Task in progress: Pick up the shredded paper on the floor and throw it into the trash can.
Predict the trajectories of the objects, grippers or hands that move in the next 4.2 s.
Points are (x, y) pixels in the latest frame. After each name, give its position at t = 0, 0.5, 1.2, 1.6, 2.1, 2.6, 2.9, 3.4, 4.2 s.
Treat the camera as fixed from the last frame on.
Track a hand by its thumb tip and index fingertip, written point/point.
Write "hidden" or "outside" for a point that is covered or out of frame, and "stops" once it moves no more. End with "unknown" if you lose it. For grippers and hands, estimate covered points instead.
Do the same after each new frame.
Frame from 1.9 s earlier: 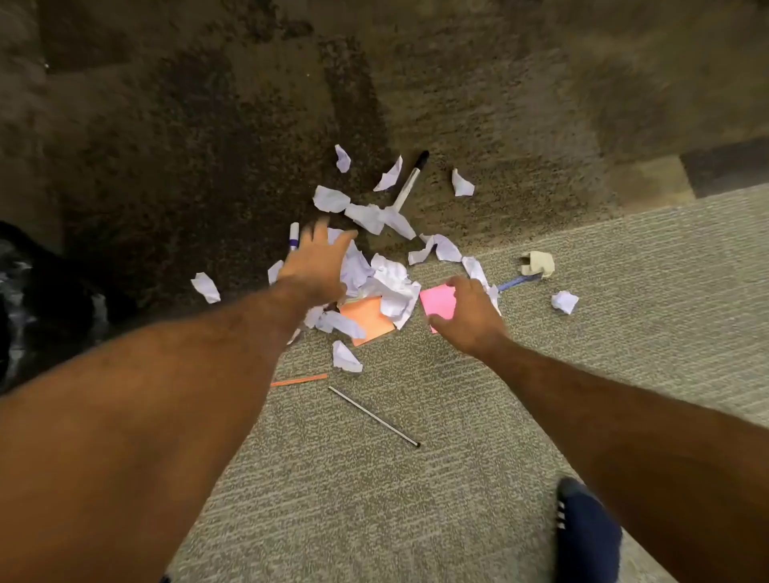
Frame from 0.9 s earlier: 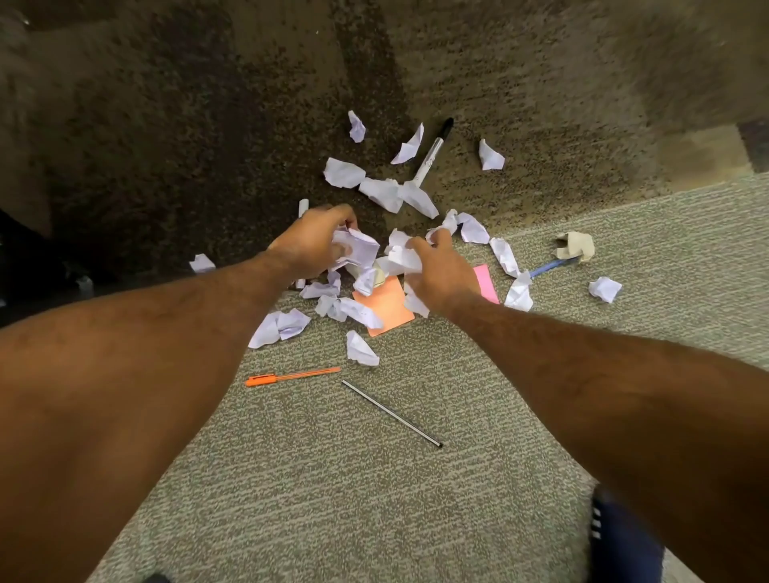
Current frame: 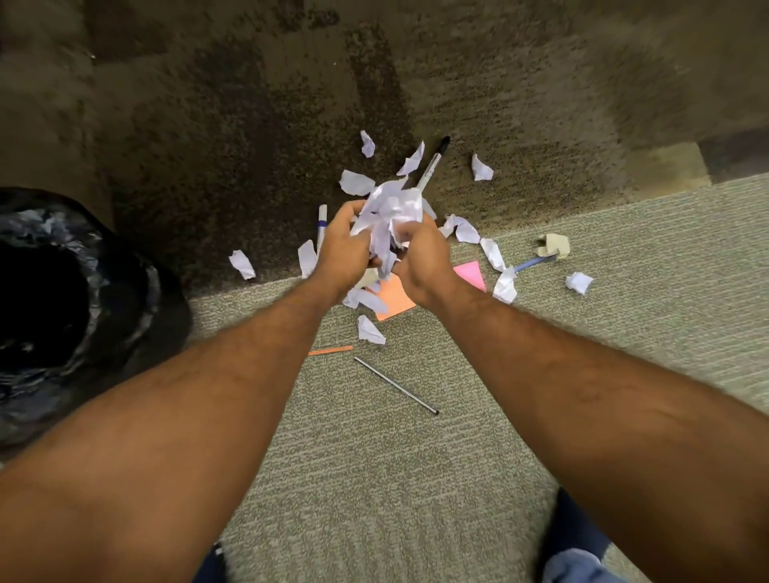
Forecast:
bunch of white paper scraps: (388, 214) (356, 227) (93, 254) (93, 329) stops
bunch of white and cream paper scraps: (361, 295) (361, 295) (361, 295) (361, 295) (361, 295) (361, 295) (361, 295) (286, 278) (289, 285)
left hand: (380, 224)/(381, 209) (315, 189)/(346, 211) outside outside (159, 275)/(132, 239) (313, 307)/(283, 266) (337, 309)/(291, 275) (289, 300)/(282, 278) (302, 292)/(301, 288)
right hand: (397, 233)/(387, 215) (344, 193)/(324, 206) outside outside/(1, 220) (265, 284)/(281, 245) (375, 294)/(392, 250) (371, 299)/(383, 256) (366, 300)/(379, 252) (380, 273)/(373, 253)

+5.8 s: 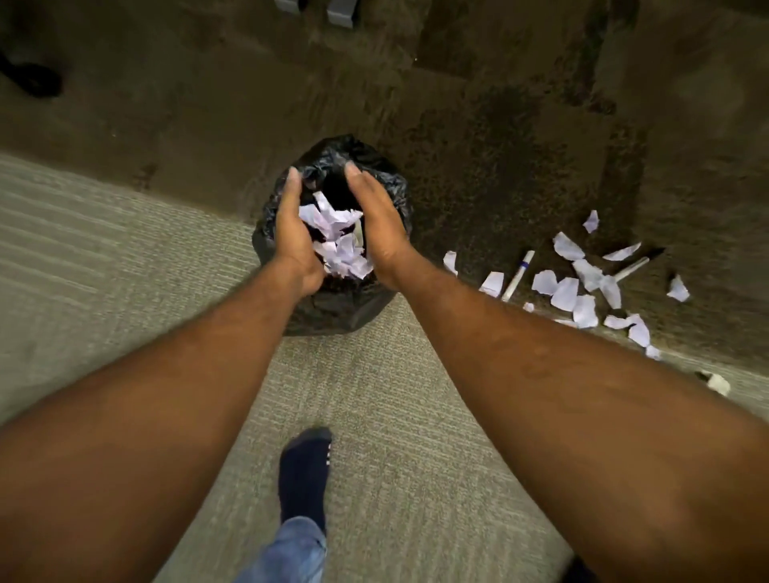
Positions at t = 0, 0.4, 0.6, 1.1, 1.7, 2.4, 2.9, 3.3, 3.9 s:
bunch of white and cream paper scraps: (336, 238) (356, 253) (356, 253) (356, 253) (356, 253) (356, 253) (356, 253) hidden hidden
bunch of white paper scraps: (540, 326) (540, 326) (540, 326) (540, 326) (540, 326) (540, 326) (543, 338) (537, 333) (558, 312)
left hand: (306, 168)/(352, 188) (328, 203)/(339, 216) (438, 269)/(428, 251) (495, 324)/(471, 285) (505, 323)/(496, 266) (491, 313)/(503, 309) (521, 377)/(556, 321) (527, 345)/(533, 317) (573, 300)/(570, 302)
right hand: (338, 169)/(349, 178) (458, 259)/(457, 262) (485, 316)/(488, 324) (530, 358)/(539, 345) (544, 351)/(549, 328) (535, 372)/(561, 327) (530, 383)/(559, 319) (542, 351)/(553, 321) (586, 306)/(568, 298)

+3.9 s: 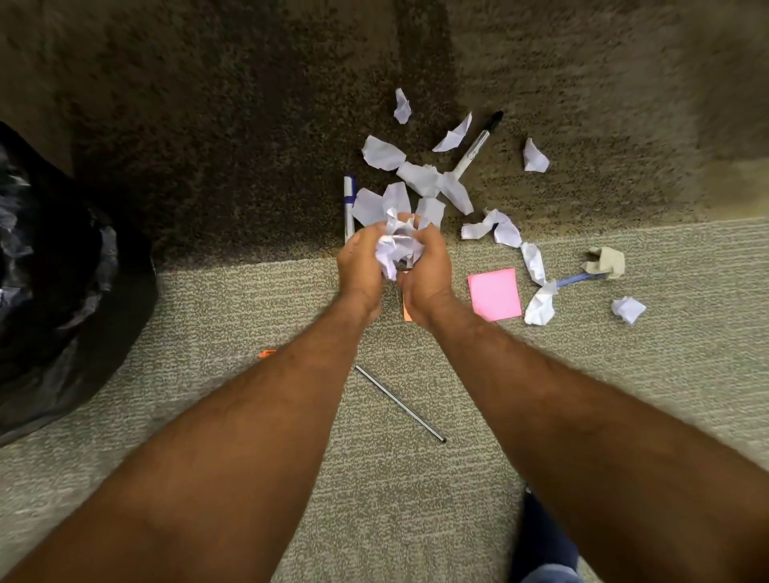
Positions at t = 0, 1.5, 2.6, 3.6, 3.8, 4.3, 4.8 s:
bunch of white paper scraps: (398, 246) outside stops
bunch of white paper scraps: (408, 195) (408, 195) (408, 195) (408, 195) (421, 210) (420, 187) (429, 188)
left hand: (393, 227)/(399, 228) outside (451, 313)/(405, 226) (428, 258)/(432, 194) (406, 242)/(414, 208) (386, 190)/(400, 166) (425, 207)/(422, 162)
right hand: (409, 228)/(388, 225) outside (558, 337)/(601, 268) (454, 250)/(470, 204) (470, 245)/(472, 216) (486, 222)/(479, 209) (421, 254)/(457, 193)

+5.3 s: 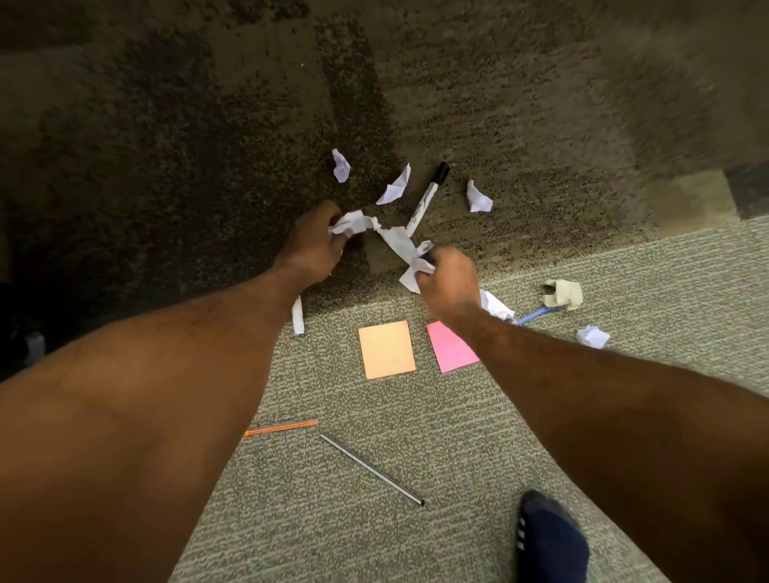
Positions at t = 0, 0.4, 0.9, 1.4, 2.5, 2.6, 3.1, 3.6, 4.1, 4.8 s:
bunch of white paper scraps: (384, 240) (389, 240) (298, 300) outside outside outside outside hidden hidden hidden
bunch of crumpled white and cream paper: (541, 310) (541, 310) (541, 310) (541, 310) (541, 310) (541, 310) (541, 310) (541, 310) (509, 319) (553, 306)
left hand: (349, 230)/(338, 227) (351, 218)/(354, 219) (269, 288)/(292, 283) outside (20, 462)/(19, 417) (129, 445)/(117, 389) (372, 387)/(337, 314) (469, 335)/(453, 280) (503, 306)/(505, 292) (510, 274)/(516, 268)
right hand: (425, 271)/(422, 266) (429, 264)/(443, 239) (296, 305)/(281, 292) outside (126, 410)/(134, 374) (220, 399)/(225, 365) (476, 394)/(492, 343) (501, 347)/(526, 344) (511, 338)/(519, 348) (583, 338)/(612, 334)

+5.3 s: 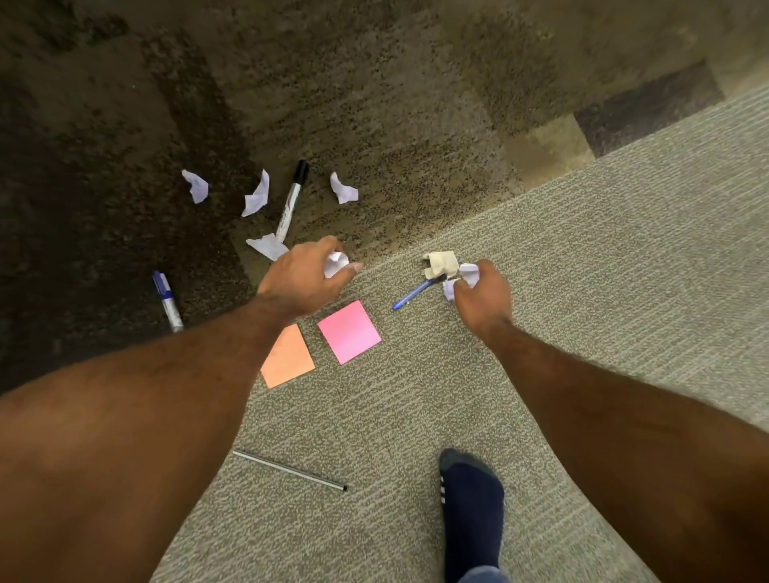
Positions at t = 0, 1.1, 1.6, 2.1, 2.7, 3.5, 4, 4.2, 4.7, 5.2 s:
bunch of crumpled white and cream paper: (408, 270) (458, 282) (349, 278) (268, 259) (275, 252) outside outside stops
left hand: (358, 264)/(335, 263) (440, 273)/(438, 249) (300, 274)/(284, 269) (219, 290)/(213, 268) (221, 262)/(222, 247) outside unknown
right hand: (461, 280)/(466, 272) (480, 310)/(475, 303) (392, 288)/(394, 296) (272, 263)/(301, 246) (285, 271)/(269, 250) outside outside outside (268, 347)/(284, 303) (352, 266)/(354, 225)

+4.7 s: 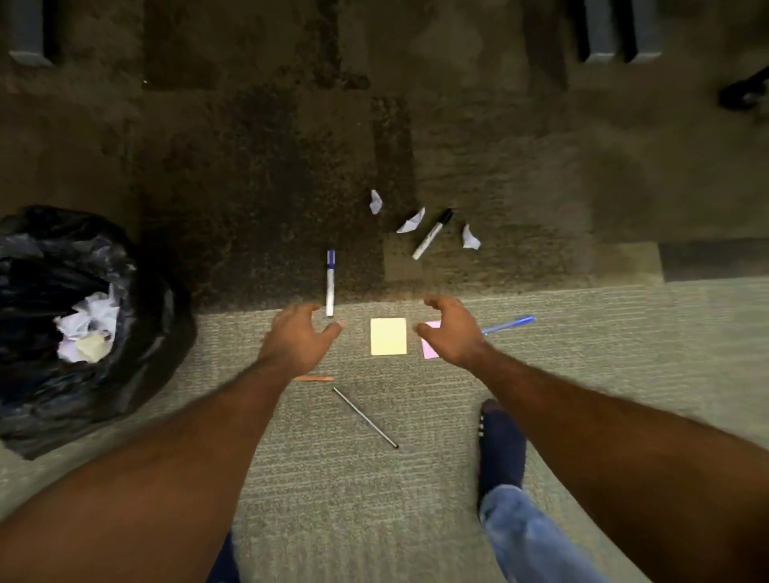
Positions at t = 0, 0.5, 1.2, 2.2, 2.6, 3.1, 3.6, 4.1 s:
small bunch of white paper scraps: (412, 221) (412, 221) (413, 219) (402, 235) (317, 248) (50, 298) (41, 332) hidden
left hand: (341, 323)/(319, 311) (400, 281)/(391, 246) (416, 234)/(408, 203) (390, 239)/(394, 228) (304, 237)/(322, 234) outside/(56, 263) outside (270, 373)/(263, 342)
right hand: (415, 327)/(427, 304) (464, 295)/(472, 267) (460, 252)/(463, 221) (404, 227)/(402, 225) (322, 237)/(315, 223) outside/(33, 267) (37, 357)/(81, 278) (337, 377)/(343, 356)

